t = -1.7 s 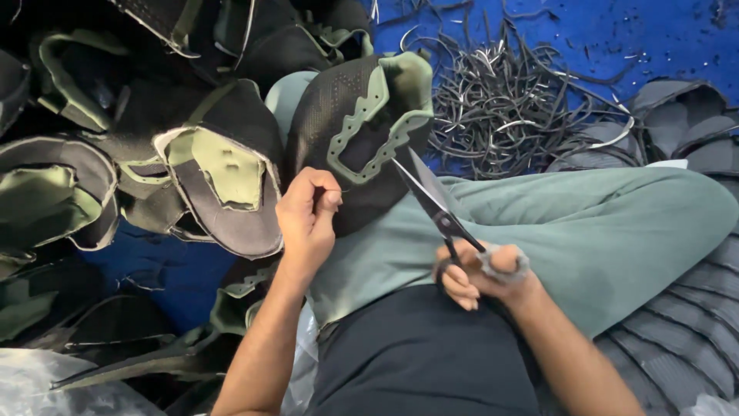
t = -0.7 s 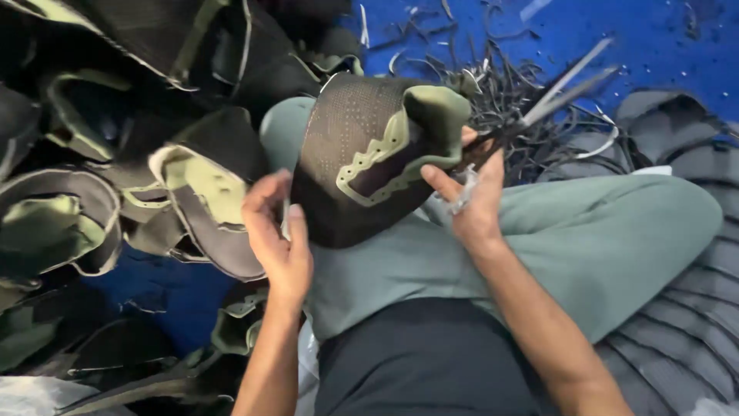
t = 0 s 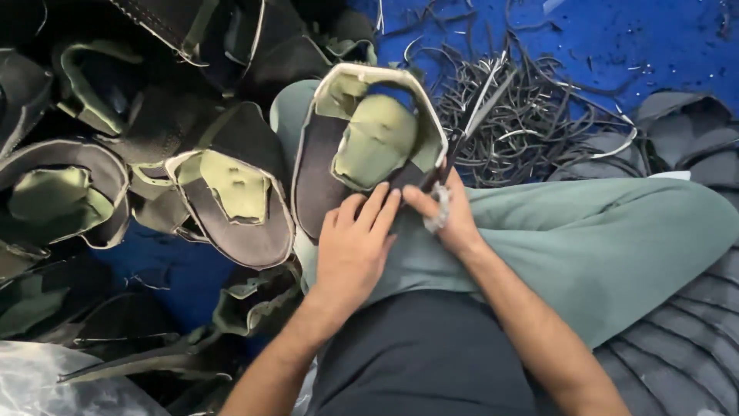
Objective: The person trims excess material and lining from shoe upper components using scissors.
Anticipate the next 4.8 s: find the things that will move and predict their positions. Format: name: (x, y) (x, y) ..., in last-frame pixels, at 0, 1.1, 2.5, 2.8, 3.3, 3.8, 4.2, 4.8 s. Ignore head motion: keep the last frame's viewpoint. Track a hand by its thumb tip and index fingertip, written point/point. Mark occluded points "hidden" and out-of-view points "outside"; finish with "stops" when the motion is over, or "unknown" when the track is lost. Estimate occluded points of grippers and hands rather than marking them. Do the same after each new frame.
large black-handled scissors: (460, 141) (421, 232) (446, 246) (501, 171) (486, 132) (451, 202) (410, 237) (487, 147)
black shoe upper with green lining: (367, 150) (376, 152) (375, 151) (376, 150) (373, 148) (376, 152) (381, 152) (382, 154)
left hand: (386, 236)/(393, 200) (333, 171)/(331, 174) (352, 216)/(350, 211) (344, 222)/(344, 217) (327, 260)/(317, 245) (356, 200)/(346, 193) (352, 190)/(342, 193) (353, 201)/(345, 202)
right hand: (413, 194)/(418, 161) (470, 270)/(449, 279) (517, 277)/(475, 296) (469, 221)/(468, 222) (433, 176)/(443, 159) (459, 252)/(455, 245) (473, 262)/(445, 286) (446, 189)/(459, 184)

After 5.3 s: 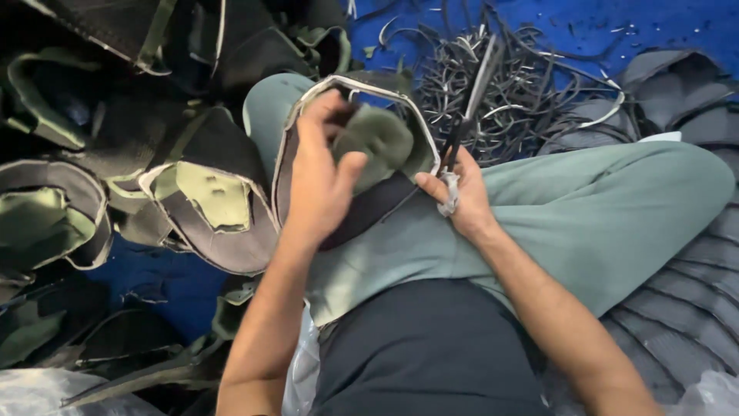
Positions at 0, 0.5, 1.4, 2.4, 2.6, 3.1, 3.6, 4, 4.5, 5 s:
large black-handled scissors: (461, 129) (471, 135) (468, 178) (495, 173) (457, 144) (460, 136) (471, 118) (499, 123) (496, 123) (482, 119)
black shoe upper with green lining: (356, 156) (356, 173) (352, 187) (353, 185) (353, 185) (368, 182) (368, 173) (381, 167) (371, 162) (373, 156)
left hand: (362, 162)/(345, 114) (407, 218)/(396, 191) (337, 197)/(334, 202) (335, 199)/(331, 199) (349, 192)/(337, 171) (330, 149)/(328, 144) (331, 228)/(331, 209) (313, 198)/(281, 158) (343, 258)/(361, 235) (338, 219)/(303, 170)
right hand: (419, 178)/(434, 164) (424, 193)/(437, 170) (484, 236)/(472, 236) (467, 237)/(461, 216) (423, 190)/(444, 163) (421, 185)/(441, 166) (437, 169)/(443, 156) (455, 166)/(464, 149) (463, 166)/(462, 160) (438, 166)/(445, 147)

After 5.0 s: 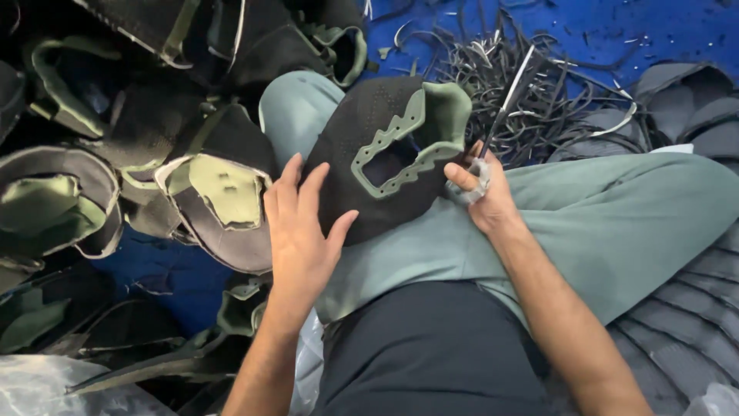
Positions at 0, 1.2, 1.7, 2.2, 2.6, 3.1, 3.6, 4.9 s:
large black-handled scissors: (497, 124) (528, 140) (557, 133) (538, 128) (496, 133) (451, 179) (378, 190) (524, 123)
black shoe upper with green lining: (387, 156) (461, 158) (492, 152) (479, 155) (429, 151) (394, 152) (404, 149) (419, 162)
left hand: (350, 216)/(318, 165) (447, 210)/(422, 151) (442, 236)/(470, 222) (409, 137)/(399, 113) (340, 123)/(339, 122) (310, 138)/(309, 140) (322, 141)/(316, 139) (293, 152)/(297, 146)
right hand: (450, 169)/(458, 151) (510, 200)/(478, 172) (542, 176)/(487, 144) (520, 192)/(474, 157) (457, 197)/(426, 166) (464, 238)/(451, 232) (419, 228)/(416, 247) (473, 172)/(478, 150)

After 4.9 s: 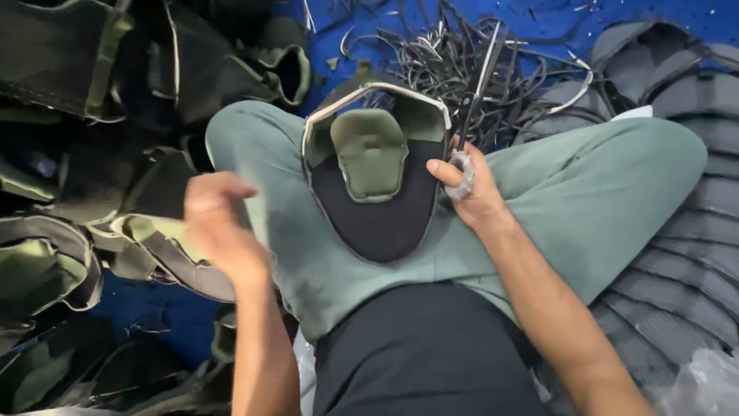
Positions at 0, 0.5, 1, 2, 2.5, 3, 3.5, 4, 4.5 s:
large black-handled scissors: (470, 107) (442, 144) (404, 132) (448, 124) (433, 126) (433, 134) (562, 101) (458, 106) (374, 214)
black shoe upper with green lining: (375, 164) (324, 155) (308, 167) hidden hidden hidden hidden hidden hidden
black shoe upper with green lining: (173, 237) (173, 237) (173, 237) (173, 237) (184, 226) (407, 76) (471, 95) (363, 32) (184, 77)
left hand: (231, 184)/(237, 176) (273, 162)/(257, 124) (256, 175)/(240, 140) (238, 245)/(165, 246) (175, 277)/(169, 259) (212, 18)/(230, 32) (426, 99)/(424, 76) (401, 213)/(346, 137) (218, 149)/(209, 138)
right hand: (430, 165)/(432, 141) (421, 174)/(441, 160) (403, 186)/(435, 154) (443, 141)/(432, 158) (424, 148)/(419, 162) (434, 148)/(429, 153) (530, 130)/(521, 108) (380, 168)/(398, 135) (423, 256)/(379, 259)

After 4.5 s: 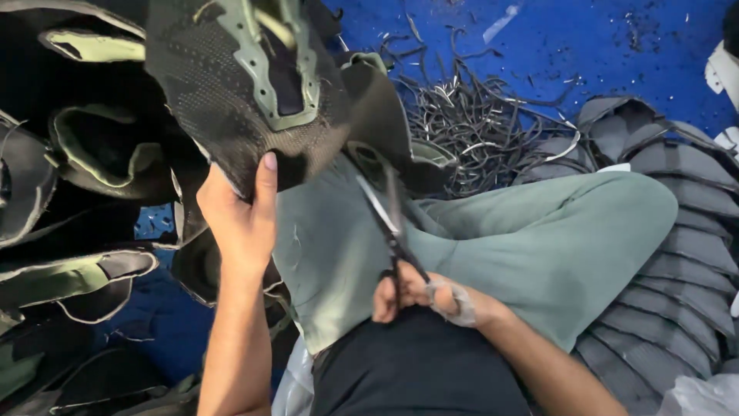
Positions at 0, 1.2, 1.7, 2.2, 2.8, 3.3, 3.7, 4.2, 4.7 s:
large black-handled scissors: (398, 240) (379, 234) (365, 246) (343, 243) (335, 228) (424, 279) (389, 247) (362, 239) (351, 232)
black shoe upper with green lining: (254, 87) (297, 166) (303, 158) (300, 164) (299, 167) (303, 137) (300, 150) stops
left hand: (269, 157)/(260, 146) (282, 235)/(300, 201) (278, 204)/(279, 204) (250, 210)/(251, 213) (176, 233)/(163, 235) (251, 238)/(242, 230) (301, 243)/(267, 226) (268, 206)/(260, 210) (260, 199)/(246, 198)
right hand: (446, 285)/(393, 286) (418, 279)/(408, 278) (423, 266)/(409, 292) (401, 262)/(391, 282) (380, 251)/(378, 269) (460, 312)/(410, 298) (439, 278)/(418, 288) (403, 259)/(403, 278) (404, 253)/(394, 264)

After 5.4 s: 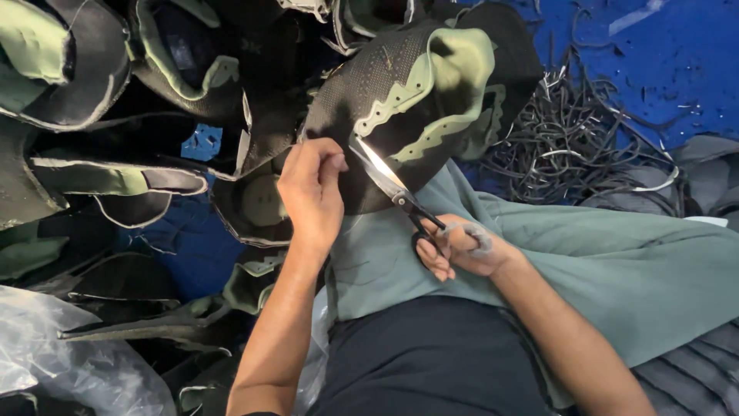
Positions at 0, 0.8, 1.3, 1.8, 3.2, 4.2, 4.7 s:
large black-handled scissors: (403, 199) (417, 207) (448, 167) (504, 198) (534, 189) (509, 189) (563, 210)
black shoe upper with green lining: (398, 113) (408, 111) (398, 120) (394, 115) (467, 178) (428, 174) (426, 172)
left hand: (335, 154)/(337, 152) (371, 61)/(372, 54) (403, 88)/(407, 83) (342, 127)/(339, 125) (447, 185)/(457, 175) (408, 166)/(386, 101) (346, 143)/(343, 150)
right hand: (464, 236)/(438, 252) (445, 266)/(439, 263) (505, 217)/(457, 231) (522, 255)/(481, 260) (481, 220)/(487, 191) (450, 220)/(458, 191) (482, 226)/(507, 210)

